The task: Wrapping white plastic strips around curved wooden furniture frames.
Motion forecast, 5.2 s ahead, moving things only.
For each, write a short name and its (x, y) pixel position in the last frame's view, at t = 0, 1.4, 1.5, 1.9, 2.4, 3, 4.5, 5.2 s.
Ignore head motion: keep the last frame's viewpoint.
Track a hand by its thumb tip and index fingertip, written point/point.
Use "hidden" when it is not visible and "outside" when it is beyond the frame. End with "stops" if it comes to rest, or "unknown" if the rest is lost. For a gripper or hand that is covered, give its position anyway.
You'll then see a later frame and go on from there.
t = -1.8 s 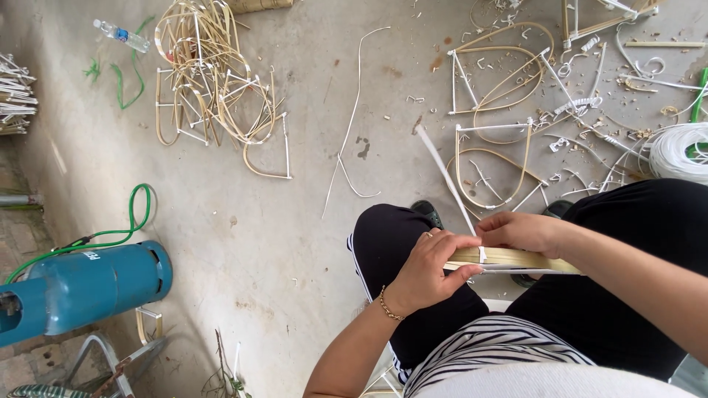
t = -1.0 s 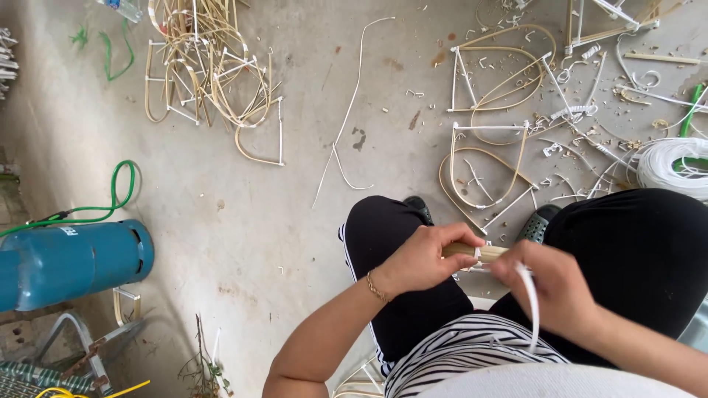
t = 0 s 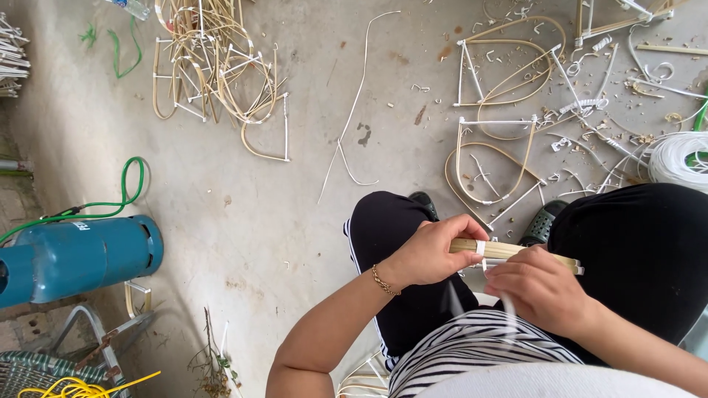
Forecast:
curved wooden frame with white crossbars: (506, 252) (517, 249) (514, 247) (500, 160) (464, 138) (508, 148) (471, 136) (493, 121)
white plastic strip: (507, 310) (488, 199) (481, 194) (444, 165) (619, 156) (533, 166) (496, 156) (476, 171)
left hand: (479, 258)/(481, 239) (476, 258)/(491, 234) (463, 245)/(489, 228) (424, 175)/(430, 164) (452, 187)/(470, 187) (461, 185)/(477, 188) (462, 184)/(470, 189) (446, 166)/(465, 169)
right hand: (491, 284)/(491, 274) (477, 211)/(488, 230) (478, 213)/(489, 229) (613, 186)/(620, 158) (670, 171)/(649, 182) (493, 188)/(487, 173) (476, 184)/(474, 172) (466, 201)/(476, 192)

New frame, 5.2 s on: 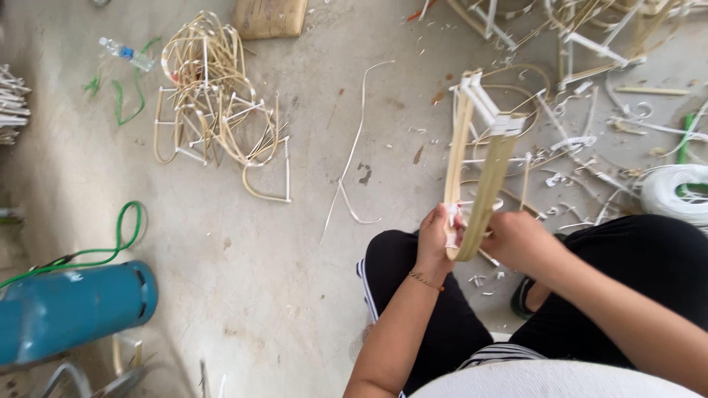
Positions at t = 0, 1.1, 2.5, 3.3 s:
curved wooden frame with white crossbars: (482, 164) (468, 106) (540, 95) (577, 128)
white plastic strip: (470, 210) (540, 233) (592, 212) (596, 268)
green-handled scissors: hidden outside (671, 248) (667, 227)
left hand: (441, 205)/(459, 208) (488, 156)/(509, 157) (604, 158)/(615, 153) (580, 165)/(590, 165)
right hand: (463, 238)/(472, 230) (612, 295)/(590, 299) (636, 262)/(672, 239) (641, 245)/(677, 212)

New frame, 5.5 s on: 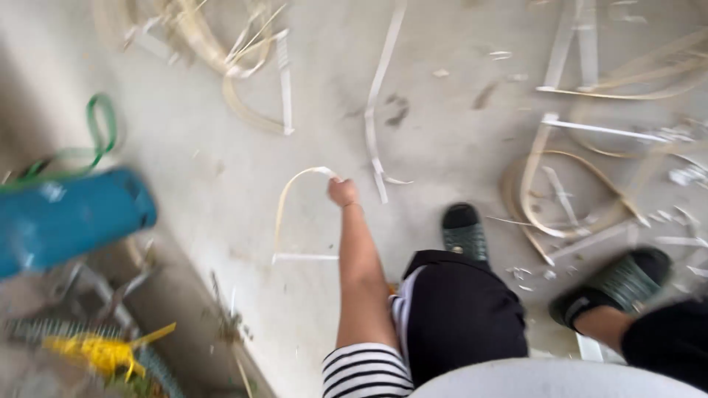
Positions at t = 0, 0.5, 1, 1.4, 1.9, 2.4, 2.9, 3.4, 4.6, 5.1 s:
curved wooden frame with white crossbars: (304, 210) (332, 209) (683, 164) outside outside (461, 197) (513, 220) (604, 208) outside outside
long white plastic strip: (378, 83) (358, 104) outside outside outside (625, 279) outside hidden outside outside
green-handled scissors: hidden hidden outside outside outside outside outside outside outside (645, 337)
short white plastic strip scrap: hidden hidden hidden hidden hidden hidden (670, 215) outside hidden hidden
left hand: (346, 184)/(341, 183) (378, 188)/(373, 191) outside outside outside (480, 250)/(463, 245) (530, 261)/(516, 250) (613, 238)/(595, 227) outside outside/(707, 310)

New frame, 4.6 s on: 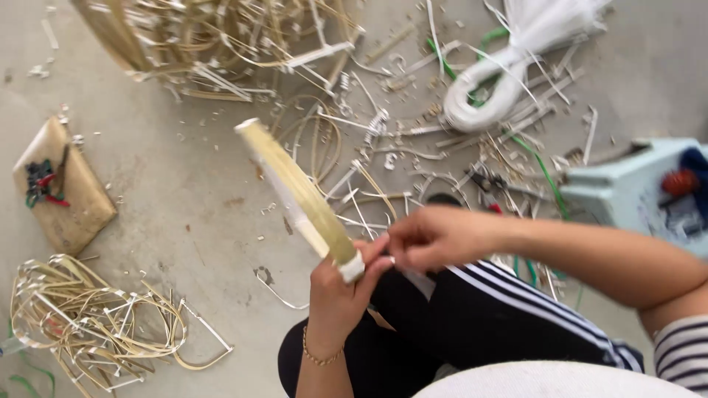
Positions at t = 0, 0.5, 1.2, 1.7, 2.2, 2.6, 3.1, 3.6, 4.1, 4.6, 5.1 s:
curved wooden frame with white crossbars: (304, 205) (317, 210) (318, 198) (318, 210) (298, 241) (265, 234) (146, 169) (231, 224) (343, 296) (360, 300) (353, 304)
long white plastic strip: (415, 276) (385, 227) (417, 251) (402, 267) (332, 285) (329, 253) (332, 144) (432, 72) (352, 193) (367, 229) (428, 327)
green-handled scissors: (531, 269) (535, 244) (544, 253) (494, 267) (516, 209) (512, 207) (503, 202) hidden hidden hidden hidden
left hand: (389, 263)/(386, 242) (353, 232)/(351, 240) (364, 245)/(348, 243) (371, 259)/(339, 265) (313, 269)/(323, 272) (283, 283)/(295, 288) (190, 216)/(201, 221) unknown
right hand: (405, 258)/(409, 261) (530, 274)/(545, 230) (526, 272)/(522, 244) (489, 299)/(481, 255) (503, 210)/(511, 194) (343, 236)/(334, 238) (502, 40)/(501, 58) (345, 132)/(335, 131) (353, 240)/(351, 241) (371, 262)/(364, 244) (372, 333)/(364, 335)

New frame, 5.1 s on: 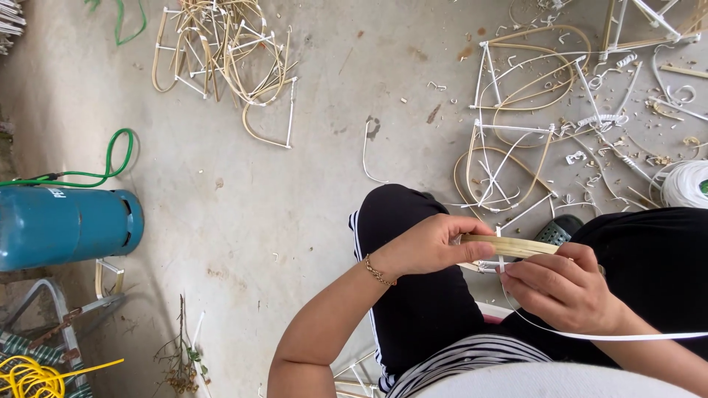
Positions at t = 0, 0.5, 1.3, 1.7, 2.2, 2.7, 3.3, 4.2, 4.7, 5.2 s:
curved wooden frame with white crossbars: (514, 250) (514, 249) (537, 266) (509, 259) (500, 259) (536, 268) (522, 269) (526, 270) (504, 268) (534, 265)
long white plastic strip: (597, 336) (600, 336) (625, 204) (635, 230) (619, 287) (639, 243) (495, 284) (519, 219) (566, 327) (619, 241)
left hand: (488, 248)/(496, 244) (489, 259)/(494, 235) (498, 274)/(503, 249) (492, 270)/(497, 252) (498, 272)/(503, 254) (495, 283)/(505, 260) (493, 277)/(497, 257) (491, 286)/(497, 262) (495, 284)/(496, 260) (474, 258)/(508, 251)
right hand: (506, 286)/(505, 282) (505, 278)/(503, 271) (501, 238)/(503, 241) (512, 288)/(501, 285) (506, 262)/(516, 261) (507, 202)/(511, 217) (506, 313)/(495, 299) (544, 205)/(552, 211) (509, 296)/(515, 284) (489, 223)/(502, 248)

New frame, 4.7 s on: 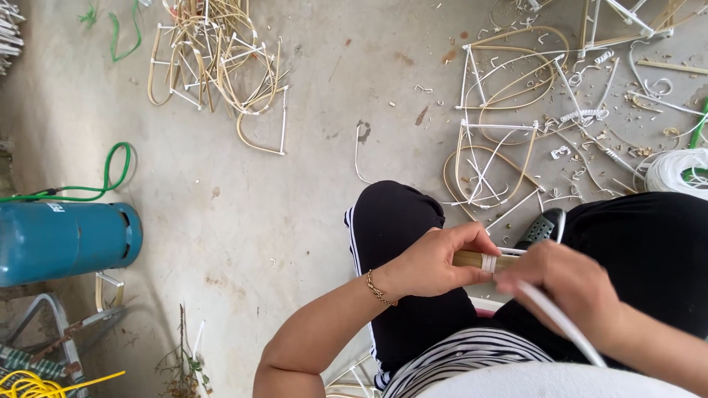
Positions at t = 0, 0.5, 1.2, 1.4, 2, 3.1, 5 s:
curved wooden frame with white crossbars: (498, 263) (527, 259) (529, 157) (503, 134) (548, 139) (573, 150) (449, 82)
long white plastic strip: (559, 318) (609, 234) (491, 181) (592, 156) (542, 161) (564, 147) (562, 238)
left hand: (490, 279)/(490, 255) (469, 254)/(502, 246) (469, 186)/(481, 180) (467, 182)/(477, 177) (453, 183)/(470, 188) (467, 182)/(486, 191) (445, 124)/(473, 118)
right hand: (503, 289)/(509, 278) (483, 220)/(497, 244) (504, 184)/(494, 180) (569, 171)/(558, 165) (511, 178)/(512, 170) (495, 185)/(499, 172) unknown

